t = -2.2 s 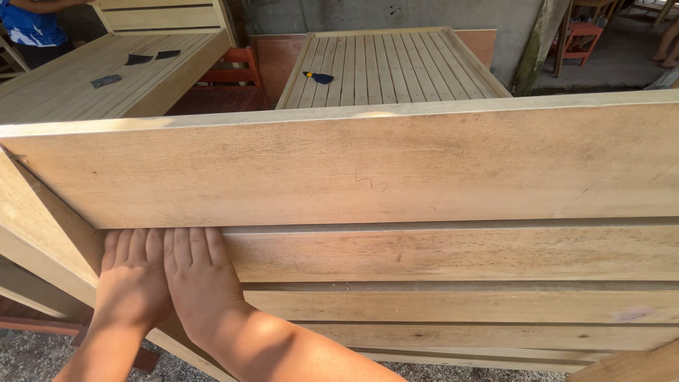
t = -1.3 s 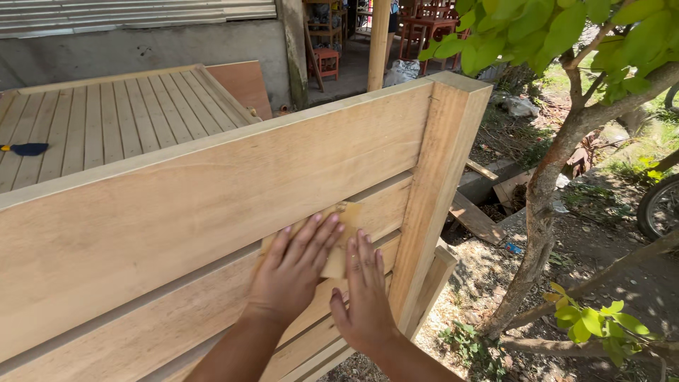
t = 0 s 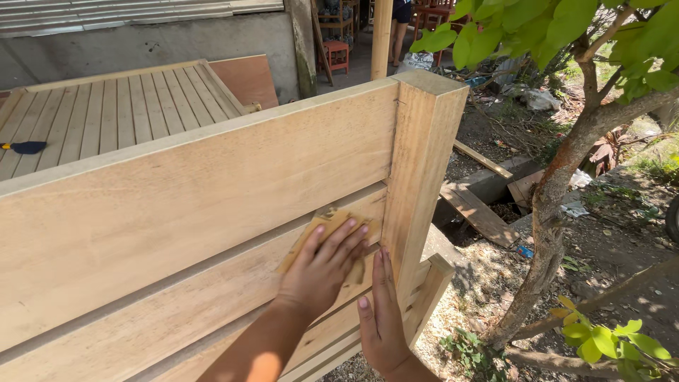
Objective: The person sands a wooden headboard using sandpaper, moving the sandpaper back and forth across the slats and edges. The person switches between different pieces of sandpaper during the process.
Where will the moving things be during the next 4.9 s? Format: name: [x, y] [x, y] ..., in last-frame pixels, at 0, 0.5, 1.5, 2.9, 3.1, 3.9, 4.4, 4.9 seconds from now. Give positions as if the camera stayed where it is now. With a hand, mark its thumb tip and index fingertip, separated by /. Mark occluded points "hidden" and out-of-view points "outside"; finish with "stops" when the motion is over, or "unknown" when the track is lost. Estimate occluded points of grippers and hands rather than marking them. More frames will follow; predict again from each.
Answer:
tan-backed sandpaper sheet with dark grit: [325, 247] [173, 350] [287, 265] [124, 358] outside outside outside outside
left hand: [332, 276]/[356, 242] [226, 377]/[232, 323] [294, 287]/[320, 251] outside/[142, 354] outside outside outside outside
right hand: [364, 294]/[379, 254] [331, 299]/[349, 257] [341, 279]/[357, 236] [192, 331]/[227, 272] [143, 361]/[180, 295] [154, 317]/[185, 263] [96, 362]/[136, 291] [113, 340]/[153, 277]

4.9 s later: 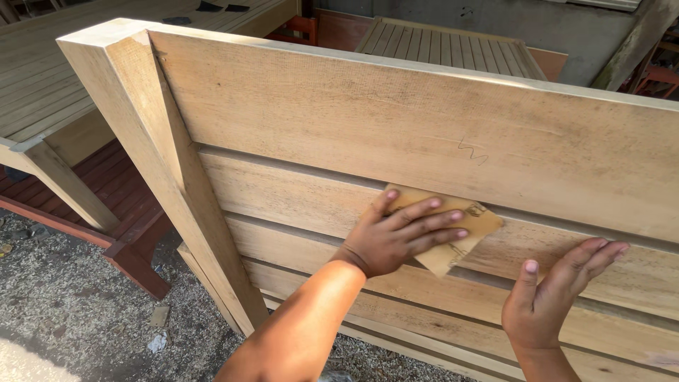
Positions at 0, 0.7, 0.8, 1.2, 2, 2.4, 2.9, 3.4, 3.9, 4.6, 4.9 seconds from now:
tan-backed sandpaper sheet with dark grit: [439, 226] [270, 208] [234, 184] [237, 183] [349, 217] [543, 267] outside [549, 285] [298, 255] [568, 324] outside
left hand: [419, 236]/[460, 229] [290, 209]/[275, 182] [277, 200]/[252, 179] [277, 200]/[246, 180] [370, 238]/[389, 205] [546, 285]/[614, 285] outside [536, 326]/[593, 317] [321, 287]/[337, 248] [593, 358]/[620, 312] outside
right hand: [531, 258]/[602, 237] [511, 254]/[601, 244] [510, 253]/[602, 246] [509, 254]/[601, 247] [531, 290]/[588, 255] [666, 330]/outside outside outside [488, 348]/[494, 314] outside/[662, 349] outside

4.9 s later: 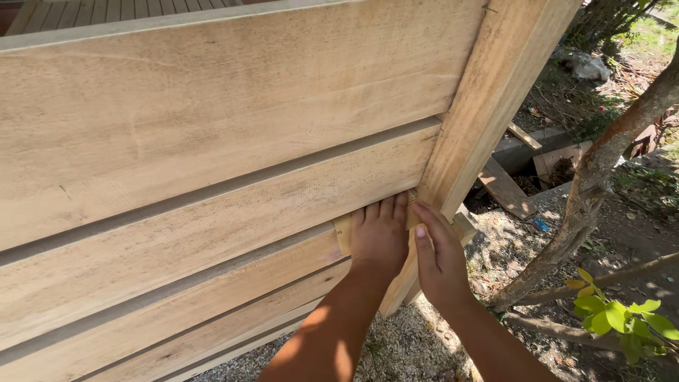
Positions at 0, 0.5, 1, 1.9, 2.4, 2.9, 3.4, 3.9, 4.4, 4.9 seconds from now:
tan-backed sandpaper sheet with dark grit: [371, 223] [254, 267] outside [364, 225] [350, 231] [353, 233] [264, 262] [351, 225] [235, 276] outside
left hand: [401, 229]/[397, 190] [287, 280]/[286, 247] outside/[29, 335] [392, 227]/[390, 191] [385, 230]/[380, 195] [388, 229]/[385, 193] [297, 261]/[304, 221] [373, 233]/[371, 193] [260, 275]/[268, 235] outside
right hand: [418, 229]/[413, 205] [279, 286]/[282, 247] [206, 331]/[223, 271] [407, 224]/[451, 186] [402, 227]/[426, 200] [401, 226]/[426, 198] [399, 223]/[425, 199] [409, 223]/[432, 194] [329, 254]/[366, 215] [195, 322]/[225, 273]

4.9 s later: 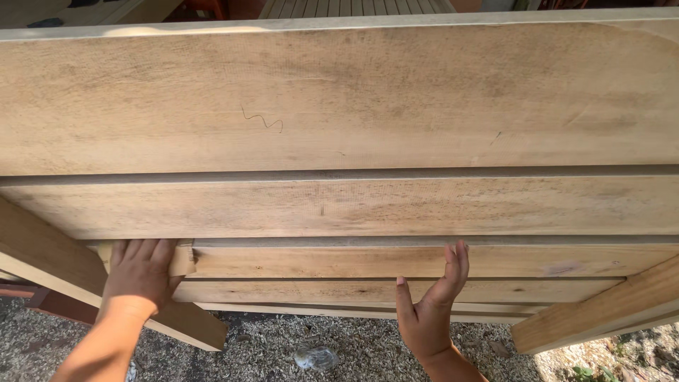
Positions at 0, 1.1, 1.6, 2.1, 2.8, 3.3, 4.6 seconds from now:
tan-backed sandpaper sheet with dark grit: [151, 256] [333, 247] [141, 248] [250, 254] [567, 257] [400, 261] [442, 271]
left hand: [193, 272]/[185, 225] [362, 262]/[371, 226] [161, 249]/[156, 228] [268, 271]/[270, 236] [585, 277]/[628, 240] [413, 305]/[445, 273] [454, 314]/[486, 286]
right hand: [403, 277]/[450, 246] [398, 284]/[411, 247] [342, 295]/[358, 256] [400, 311]/[419, 273] [593, 343]/[626, 311] [550, 337]/[583, 307] [557, 349]/[585, 324]

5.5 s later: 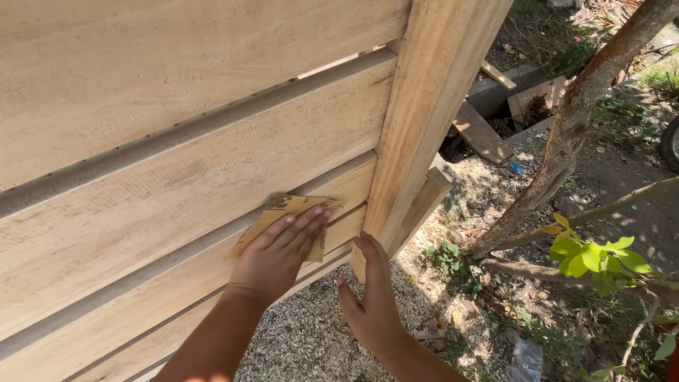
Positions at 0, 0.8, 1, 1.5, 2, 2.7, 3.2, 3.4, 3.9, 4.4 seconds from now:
tan-backed sandpaper sheet with dark grit: [286, 226] [149, 313] [265, 227] [137, 329] [205, 300] [311, 275] [386, 272] [404, 272] [374, 203] [365, 187]
left hand: [296, 255]/[315, 221] [194, 317]/[221, 279] [279, 254]/[304, 219] [177, 338]/[203, 299] [231, 301]/[262, 268] [310, 320]/[321, 296] [333, 258]/[337, 238] [317, 269]/[322, 258] [317, 265]/[324, 225] [351, 227]/[360, 204]
right hand: [343, 279]/[357, 240] [332, 285]/[346, 244] [341, 279]/[354, 241] [321, 279]/[334, 241] [327, 280]/[339, 245] [328, 316]/[350, 254] [387, 283]/[392, 269] [398, 277]/[420, 261] [349, 221]/[372, 196] [319, 206]/[375, 181]

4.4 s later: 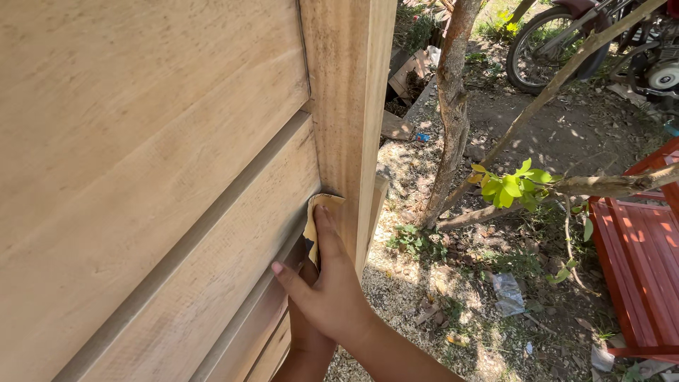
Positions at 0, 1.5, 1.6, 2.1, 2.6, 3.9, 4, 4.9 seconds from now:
tan-backed sandpaper sheet with dark grit: [318, 223] [308, 225] [315, 245] [302, 303] [268, 238] [268, 255] [242, 241] [295, 261]
left hand: [321, 264]/[318, 238] [294, 273]/[287, 233] [297, 283]/[296, 240] [283, 298]/[286, 273] [319, 282]/[326, 226] [304, 280]/[308, 241] [293, 274]/[298, 232] [319, 280]/[317, 249]
right hand: [285, 262]/[325, 212] [310, 249]/[314, 226] [314, 255]/[314, 235] [308, 274]/[314, 250] [303, 247]/[299, 245] [308, 248]/[301, 250] [300, 244]/[293, 247] [318, 255]/[308, 251]

